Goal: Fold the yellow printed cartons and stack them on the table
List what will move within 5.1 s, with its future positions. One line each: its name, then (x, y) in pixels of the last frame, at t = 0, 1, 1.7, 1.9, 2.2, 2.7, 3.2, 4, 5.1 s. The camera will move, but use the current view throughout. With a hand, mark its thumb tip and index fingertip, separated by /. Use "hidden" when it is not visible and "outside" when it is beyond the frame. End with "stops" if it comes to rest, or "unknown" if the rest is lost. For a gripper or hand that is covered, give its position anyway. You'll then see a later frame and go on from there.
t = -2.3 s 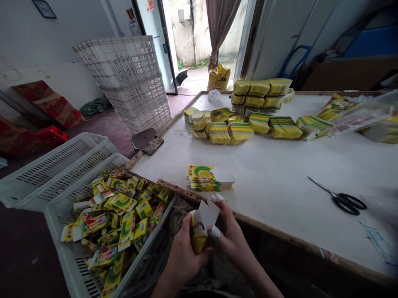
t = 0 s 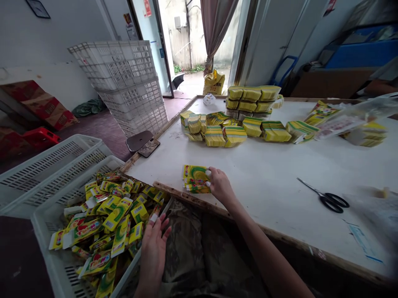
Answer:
yellow printed carton: (198, 175) (176, 229) (189, 231) (198, 240) (192, 234) (189, 235) (148, 217) hidden hidden
yellow printed carton: hidden (201, 176) (201, 176) (201, 176) (201, 176) (201, 176) (198, 197) (166, 228) (200, 236)
left hand: (158, 221)/(158, 216) (172, 229)/(172, 225) (196, 244)/(186, 218) (200, 253)/(191, 221) (199, 251)/(192, 228) (193, 244)/(187, 220) (151, 220)/(148, 211) (153, 222)/(169, 216) (204, 253)/(192, 219)
right hand: (213, 182)/(207, 171) (185, 238)/(184, 233) (201, 226)/(204, 201) (198, 226)/(187, 215) (193, 239)/(185, 217) (203, 240)/(188, 232) (200, 205)/(199, 185) (177, 255)/(180, 218) (204, 225)/(201, 207)

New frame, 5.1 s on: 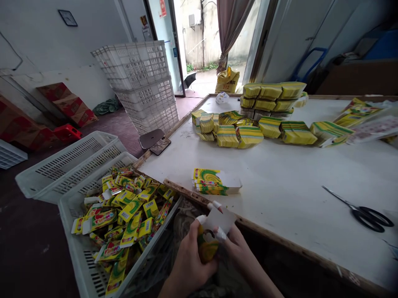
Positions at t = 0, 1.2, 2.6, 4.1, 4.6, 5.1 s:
yellow printed carton: (210, 238) (202, 239) (135, 210) hidden hidden hidden
yellow printed carton: (212, 178) (212, 178) (209, 177) (217, 176) (217, 181) (216, 185)
left hand: (214, 256)/(201, 220) (206, 252)/(198, 218) (156, 209)/(134, 199) (110, 211)/(92, 215) (115, 201)/(109, 196) (114, 195)/(105, 191)
right hand: (215, 228)/(212, 209) (212, 251)/(201, 246) (222, 184)/(218, 172) (224, 185)/(229, 169) unknown

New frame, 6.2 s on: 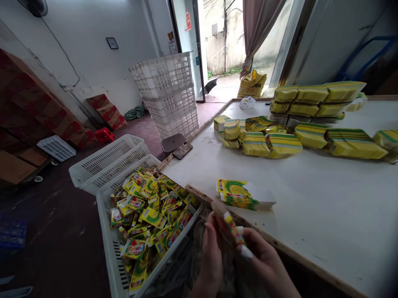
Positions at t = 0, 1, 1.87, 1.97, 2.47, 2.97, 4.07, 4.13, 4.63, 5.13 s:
yellow printed carton: (231, 227) (233, 256) (234, 259) (236, 257) (235, 260) hidden hidden hidden hidden hidden
yellow printed carton: (241, 191) (241, 191) (241, 191) (241, 191) (241, 191) (234, 191) (221, 234) (216, 231) (230, 249) (240, 260)
left hand: (213, 223)/(224, 215) (230, 275)/(225, 223) unknown
right hand: (236, 245)/(231, 235) (251, 263)/(242, 262) (240, 267)/(229, 242) (243, 261)/(231, 241) (243, 274)/(230, 260) (252, 204)/(249, 194) (225, 250)/(222, 235) (229, 246)/(223, 239) (238, 254)/(233, 227) (240, 252)/(232, 223)

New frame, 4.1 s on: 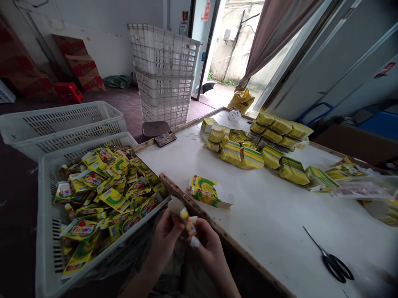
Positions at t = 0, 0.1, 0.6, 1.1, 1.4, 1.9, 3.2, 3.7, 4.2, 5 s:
yellow printed carton: (186, 222) (182, 219) (191, 236) (196, 246) (191, 243) (189, 234) hidden hidden hidden hidden
yellow printed carton: (207, 189) (207, 189) (207, 189) (207, 189) (207, 189) (207, 189) (178, 219) (187, 240) (192, 239) (191, 231)
left hand: (181, 220)/(181, 214) (182, 220)/(183, 216) (190, 262)/(194, 228) (191, 262)/(199, 235) (187, 251)/(191, 226) (190, 247)/(187, 220) (173, 217)/(178, 210) (190, 262)/(187, 211) (191, 253)/(191, 231) (188, 245)/(189, 218)
right hand: (186, 236)/(186, 223) (190, 233)/(186, 226) (196, 240)/(199, 217) (198, 239)/(198, 214) (199, 248)/(191, 226) (199, 241)/(193, 233) (180, 239)/(185, 223) (202, 243)/(192, 243) (196, 236)/(190, 214) (193, 246)/(190, 224)

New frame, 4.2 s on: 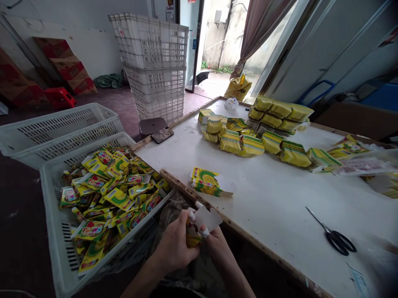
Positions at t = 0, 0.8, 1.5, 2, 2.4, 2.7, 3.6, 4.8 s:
yellow printed carton: (197, 229) (194, 222) (189, 217) hidden hidden hidden hidden hidden
yellow printed carton: (208, 180) (208, 180) (208, 180) (207, 179) (168, 214) (175, 215) (190, 214) (194, 228)
left hand: (197, 243)/(195, 222) (194, 235)/(192, 210) (190, 226)/(187, 207) (158, 207)/(160, 202) (160, 205)/(174, 204) unknown
right hand: (199, 226)/(193, 206) (198, 235)/(194, 215) (196, 224)/(193, 201) (222, 189)/(218, 176) (178, 240)/(184, 210) (177, 238)/(184, 217) (205, 222)/(199, 219) (199, 232)/(192, 212)

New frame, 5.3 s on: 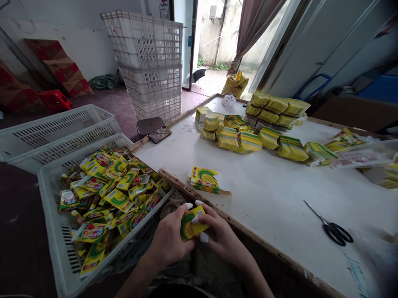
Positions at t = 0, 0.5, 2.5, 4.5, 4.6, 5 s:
yellow printed carton: (206, 178) (205, 177) (187, 213) (199, 227) (191, 234) (188, 227)
left hand: (194, 237)/(190, 207) (153, 205)/(164, 202) (174, 208)/(187, 202) unknown
right hand: (199, 237)/(193, 221) (221, 189)/(216, 175) (191, 241)/(191, 212) (199, 236)/(192, 214) (191, 230)/(187, 212) (197, 236)/(189, 211)

